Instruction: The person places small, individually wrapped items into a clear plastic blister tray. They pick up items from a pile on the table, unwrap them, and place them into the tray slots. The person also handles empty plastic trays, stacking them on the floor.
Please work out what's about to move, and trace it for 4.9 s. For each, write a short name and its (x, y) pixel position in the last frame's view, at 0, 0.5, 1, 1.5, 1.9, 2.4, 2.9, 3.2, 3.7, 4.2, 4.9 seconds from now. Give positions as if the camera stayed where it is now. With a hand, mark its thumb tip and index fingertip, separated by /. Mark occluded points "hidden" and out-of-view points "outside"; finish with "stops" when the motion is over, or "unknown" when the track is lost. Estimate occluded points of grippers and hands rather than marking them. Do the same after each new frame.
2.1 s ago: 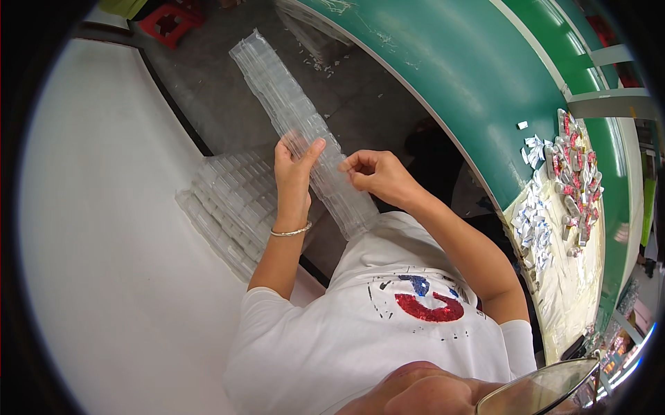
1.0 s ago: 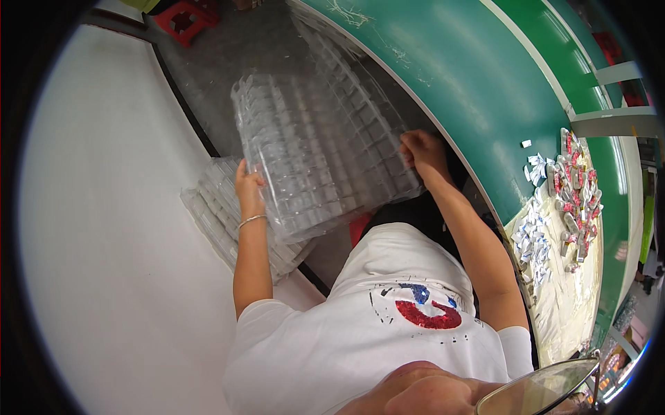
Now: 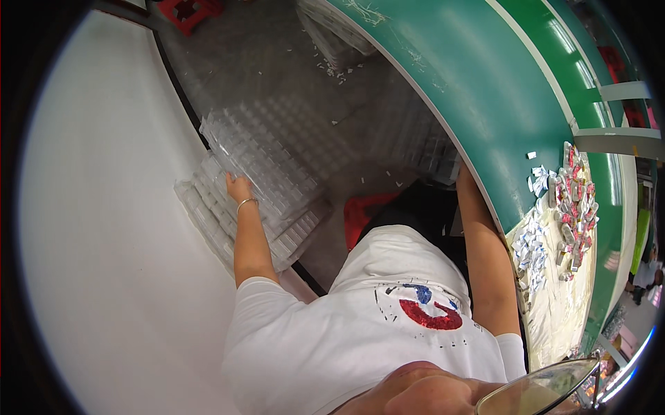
clear plastic blister tray: (421, 135) (400, 129) (357, 109) (331, 94) (395, 68) (373, 41) (494, 79) (507, 71) stops
stack of clear plastic trays: (265, 166) (270, 176) (267, 183) (290, 189) (290, 189) (290, 189) (290, 189) (290, 189) hidden hidden hidden
red and white module with battery: hidden hidden hidden hidden (564, 250) (564, 250) (564, 250) (564, 250) (556, 256) (539, 258) (532, 254)
left hand: (242, 178)/(228, 171) (255, 186)/(241, 177) (272, 194)/(264, 170) (283, 159)/(271, 156) (254, 112)/(260, 113) (227, 35)/(229, 40) (477, 115)/(490, 58) (463, 135)/(504, 103) (564, 242)/(583, 222) (548, 254)/(546, 251) (545, 248)/(540, 246)
right hand: (466, 135)/(461, 145) (444, 134)/(440, 140) (400, 145)/(397, 145) (446, 162)/(437, 162) (500, 167)/(489, 164) (461, 217)/(472, 180) (546, 261)/(546, 252) (553, 266)/(559, 262) (562, 274)/(565, 265) (557, 267)/(560, 259) (547, 267)/(552, 266)

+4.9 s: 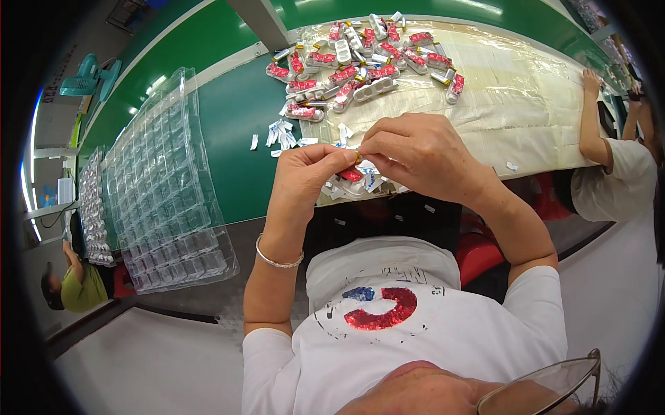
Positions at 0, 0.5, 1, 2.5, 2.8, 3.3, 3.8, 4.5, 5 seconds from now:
red and white module with battery: (351, 175) (350, 172) (347, 171) (347, 144) (339, 140) (333, 143) (331, 150) (329, 160) (345, 171)
left hand: (349, 154)/(353, 156) (346, 150)/(351, 153) (341, 151)/(348, 153) (363, 170)/(341, 117) (347, 156)/(335, 126) (341, 155)/(326, 124) (335, 160)/(326, 128) (340, 170)/(333, 141) (336, 187)/(329, 162)
right hand: (378, 157)/(375, 151) (373, 156)/(384, 151) (369, 157)/(380, 153) (382, 135)/(375, 118) (377, 144)/(369, 124) (366, 153)/(352, 129) (364, 162)/(346, 136) (363, 172)/(341, 150) (362, 189)/(358, 157)

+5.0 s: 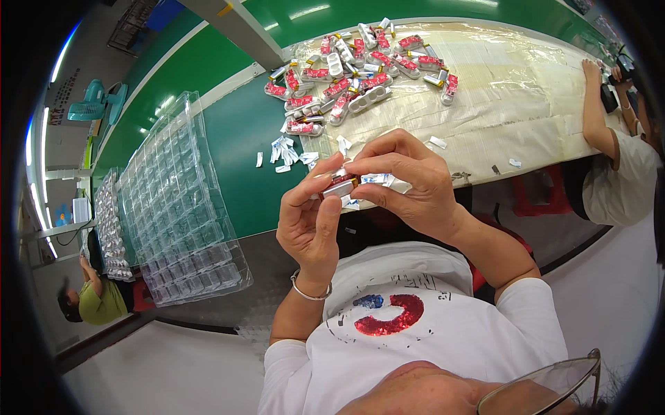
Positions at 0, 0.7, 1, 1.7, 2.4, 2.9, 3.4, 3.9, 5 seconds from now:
red and white module with battery: (339, 184) (344, 182) (341, 179) (322, 160) (324, 173) (142, 185) (165, 109) (187, 102) (187, 102)
red and white module with battery: (375, 81) (375, 81) (375, 81) (375, 81) (375, 81) (375, 81) (387, 91) (385, 92) (354, 171)
left hand: (332, 199)/(324, 176) (340, 195)/(324, 180) (337, 191)/(324, 170) (307, 159)/(318, 145) (339, 179)/(333, 160) (182, 164)/(178, 158) (183, 110)/(181, 104) (208, 146)/(182, 136) (351, 153)/(354, 139)
right hand: (357, 199)/(350, 170) (355, 192)/(348, 155) (350, 184)/(342, 157) (352, 155)/(341, 142) (348, 166)/(344, 155) (388, 112)/(379, 96) (409, 107)/(404, 95) (403, 98)/(393, 85) (379, 151)/(371, 131)

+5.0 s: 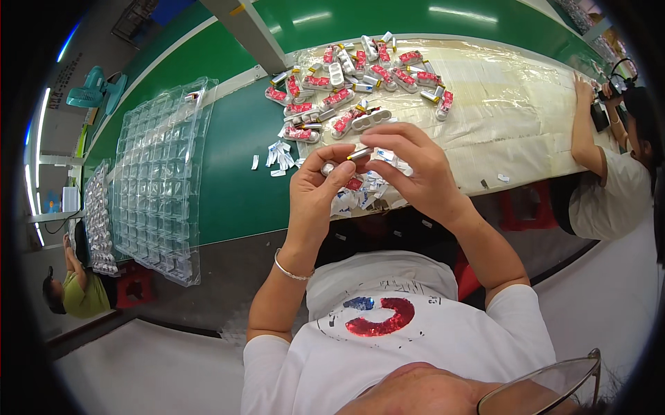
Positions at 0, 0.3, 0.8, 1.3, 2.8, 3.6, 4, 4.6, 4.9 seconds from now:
red and white module with battery: (350, 178) (349, 197) (346, 197) (347, 192) (351, 197) (335, 168) (333, 173) (331, 180) (330, 182)
left hand: (348, 161)/(351, 147) (338, 170)/(353, 170) (344, 174)/(351, 178) (344, 172)/(351, 175) (339, 169)/(351, 166) (340, 179)/(338, 154) (341, 180)/(334, 158) (339, 187)/(333, 166) (339, 190)/(334, 167)
right hand: (375, 160)/(368, 141) (372, 169)/(363, 159) (361, 180)/(367, 171) (361, 174)/(367, 168) (362, 167)/(354, 154) (369, 162)/(363, 143) (364, 177)/(351, 156) (362, 183)/(340, 165) (366, 185)/(344, 169)

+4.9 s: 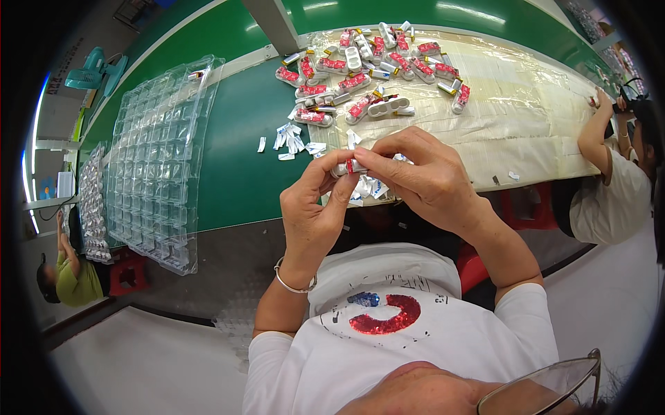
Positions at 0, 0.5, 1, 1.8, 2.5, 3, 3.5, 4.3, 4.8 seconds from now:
red and white module with battery: (349, 167) (355, 171) (375, 168) (365, 166) (356, 163) (300, 158) (166, 106) (190, 82) (190, 82)
red and white module with battery: (388, 107) (388, 107) (388, 107) (388, 107) (388, 107) (388, 107) (392, 113) (397, 118) (409, 125)
left hand: (354, 176)/(350, 153) (360, 177)/(355, 155) (355, 181)/(353, 162) (369, 184)/(353, 149) (335, 162)/(344, 146) (303, 164)/(301, 149) (178, 107)/(179, 97) (203, 110)/(185, 95) (366, 131)/(378, 96)
right hand: (383, 174)/(363, 154) (388, 178)/(365, 156) (380, 186)/(376, 144) (374, 172)/(367, 142) (371, 164)/(361, 149) (386, 150)/(381, 125) (412, 121)/(409, 106) (412, 128)/(414, 111) (423, 133)/(427, 119)

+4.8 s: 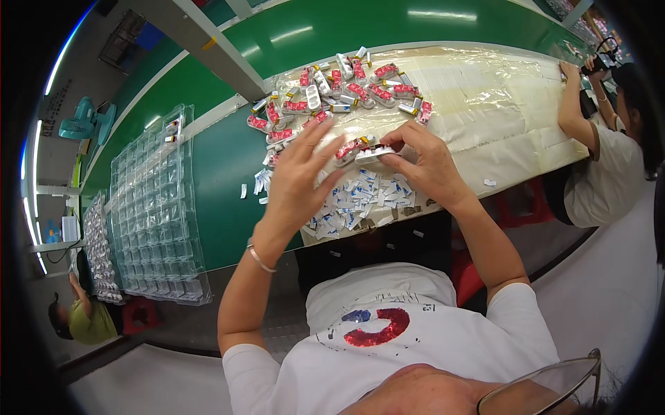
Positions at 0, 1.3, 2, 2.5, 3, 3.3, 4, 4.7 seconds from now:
red and white module with battery: (374, 154) (347, 215) (346, 214) (344, 211) (345, 213) (342, 211) (336, 208) (325, 193)
left hand: (333, 167)/(337, 133) (338, 195)/(348, 190) (340, 193)/(344, 195) (336, 192)/(341, 194) (338, 192)/(342, 196) (331, 193)/(336, 192) (324, 194)/(334, 170) (319, 206)/(321, 173)
right hand: (389, 160)/(390, 145) (362, 193)/(356, 184) (365, 201)/(363, 193) (364, 199)/(365, 193) (359, 196)/(369, 193) (379, 170)/(376, 166) (362, 188)/(356, 171) (356, 186)/(348, 168)

